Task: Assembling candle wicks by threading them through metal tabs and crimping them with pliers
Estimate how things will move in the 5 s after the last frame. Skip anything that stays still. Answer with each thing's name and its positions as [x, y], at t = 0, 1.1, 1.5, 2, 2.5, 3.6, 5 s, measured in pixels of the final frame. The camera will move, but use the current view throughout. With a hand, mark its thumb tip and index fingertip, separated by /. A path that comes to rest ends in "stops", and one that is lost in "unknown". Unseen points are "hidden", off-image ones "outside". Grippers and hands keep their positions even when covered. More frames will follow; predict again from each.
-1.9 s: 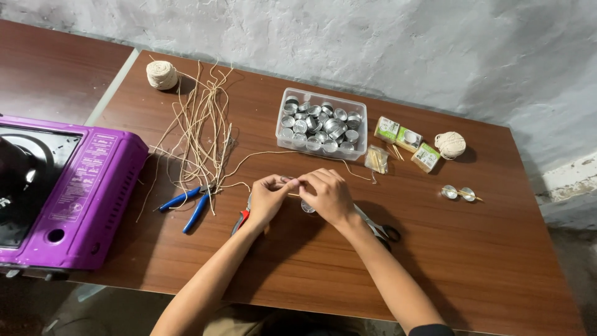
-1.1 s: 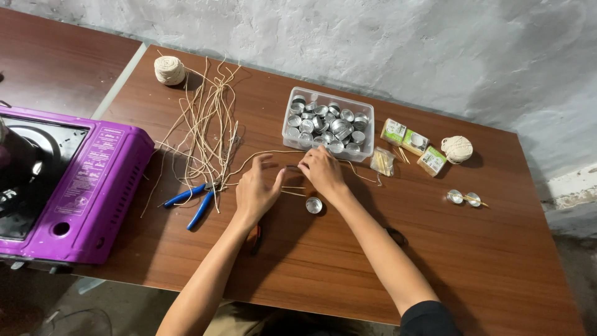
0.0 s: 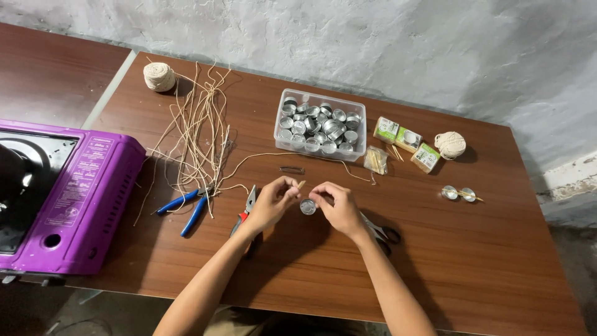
pair of wooden toothpicks: [298, 187] [312, 191] [312, 191] [314, 190] stops
left hand: [300, 189]/[301, 189] [311, 193]/[313, 190] [307, 190]/[310, 188] [309, 193]/[310, 186] [313, 196]/[312, 189] [316, 198]/[316, 190] [304, 192]/[306, 191]
right hand: [312, 195]/[312, 196] [313, 192]/[312, 191] [317, 189]/[314, 188] [316, 188]/[314, 186] [323, 186]/[320, 184] [322, 187]/[322, 190] [317, 190]/[317, 193]

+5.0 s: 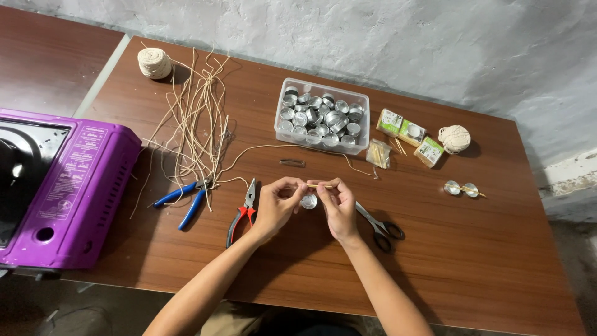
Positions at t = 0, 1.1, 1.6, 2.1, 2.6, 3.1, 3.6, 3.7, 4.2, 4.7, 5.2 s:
pair of wooden toothpicks: [320, 186] [321, 189] [319, 185] [317, 192] [315, 192] [317, 184] [316, 192] [317, 193] [309, 199] [320, 183] [317, 186]
left hand: [305, 186]/[307, 185] [311, 190]/[311, 188] [310, 199]/[314, 193] [300, 189]/[303, 185] [306, 197]/[309, 189] [312, 195]/[311, 191] [301, 190]/[306, 189] [301, 191]/[306, 190] [302, 194]/[301, 191] [312, 192]/[311, 191] [302, 190]/[303, 186]
right hand: [318, 185]/[318, 188] [314, 191]/[320, 179] [319, 187]/[323, 172] [317, 194]/[318, 170] [313, 192]/[322, 171] [317, 185]/[329, 172] [315, 193]/[317, 179] [316, 195]/[316, 178] [311, 199]/[315, 181] [316, 187]/[329, 176] [315, 188]/[322, 181]

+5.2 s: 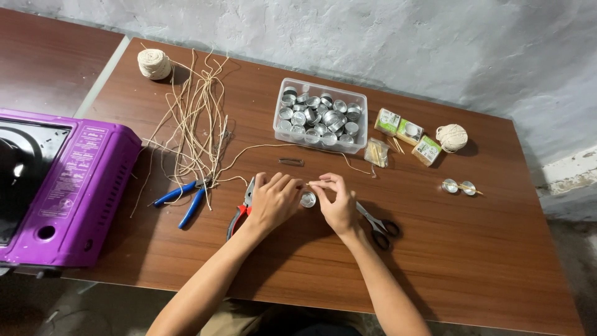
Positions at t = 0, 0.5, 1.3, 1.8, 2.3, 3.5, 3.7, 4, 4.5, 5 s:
right hand: [313, 186]/[321, 179] [307, 197]/[313, 185] [313, 185]/[323, 180] [311, 186]/[319, 179] [311, 191]/[315, 183] [313, 189]/[324, 176] [314, 188]/[324, 171] [308, 190]/[309, 184] [312, 188]/[312, 186] [312, 188]/[313, 186]

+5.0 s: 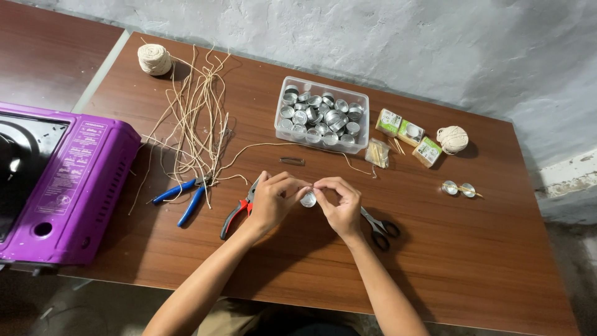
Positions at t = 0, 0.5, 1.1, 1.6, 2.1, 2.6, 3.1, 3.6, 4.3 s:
red and black needle-nose pliers: [245, 204] [245, 204] [245, 204] [245, 204] [245, 204] [245, 204] [245, 204] [245, 204] [248, 226]
pair of wooden toothpicks: [315, 188] [316, 188] [321, 190] [323, 192] [324, 193] [325, 194] [324, 196] [325, 198] [285, 163]
left hand: [309, 187]/[308, 185] [311, 190]/[310, 189] [310, 189]/[308, 190] [311, 189]/[309, 190] [312, 191]/[310, 188] [312, 191]/[311, 191] [312, 195]/[309, 194] [311, 196]/[312, 195] [269, 162]/[270, 163]
right hand: [314, 187]/[314, 186] [315, 187]/[313, 189] [313, 191]/[313, 189] [315, 193]/[316, 190] [314, 193]/[314, 191] [315, 194]/[316, 193] [312, 194]/[316, 194] [314, 195]/[314, 195] [246, 249]/[247, 230]

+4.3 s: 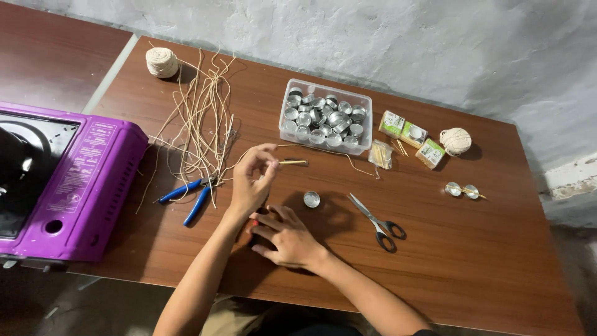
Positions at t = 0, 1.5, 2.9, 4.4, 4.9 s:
red and black needle-nose pliers: [254, 225] [360, 205] [348, 197] stops
pair of wooden toothpicks: [291, 162] [319, 174] [326, 174] [329, 170] [332, 174]
left hand: [275, 162]/[275, 163] [317, 180]/[317, 164] [322, 179]/[325, 176] [324, 171]/[329, 173] [327, 176]/[331, 176]
right hand: [252, 248]/[253, 229] [366, 210]/[360, 212] [345, 201]/[354, 199] [349, 199]/[347, 198] [344, 204]/[346, 204]

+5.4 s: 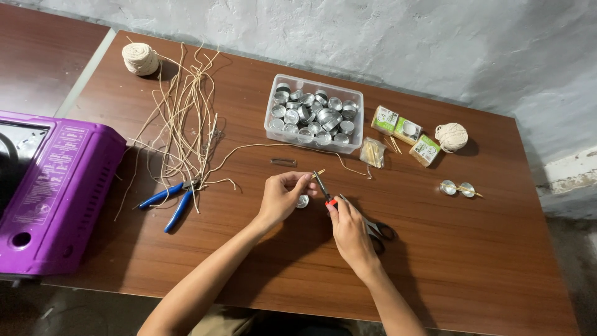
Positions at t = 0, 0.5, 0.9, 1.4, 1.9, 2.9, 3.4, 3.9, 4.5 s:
left hand: [311, 177]/[315, 174] [310, 176]/[315, 173] [311, 178]/[316, 174] [310, 177]/[316, 173] [307, 172]/[313, 168] [306, 171]/[306, 164] [308, 175]/[308, 167] stops

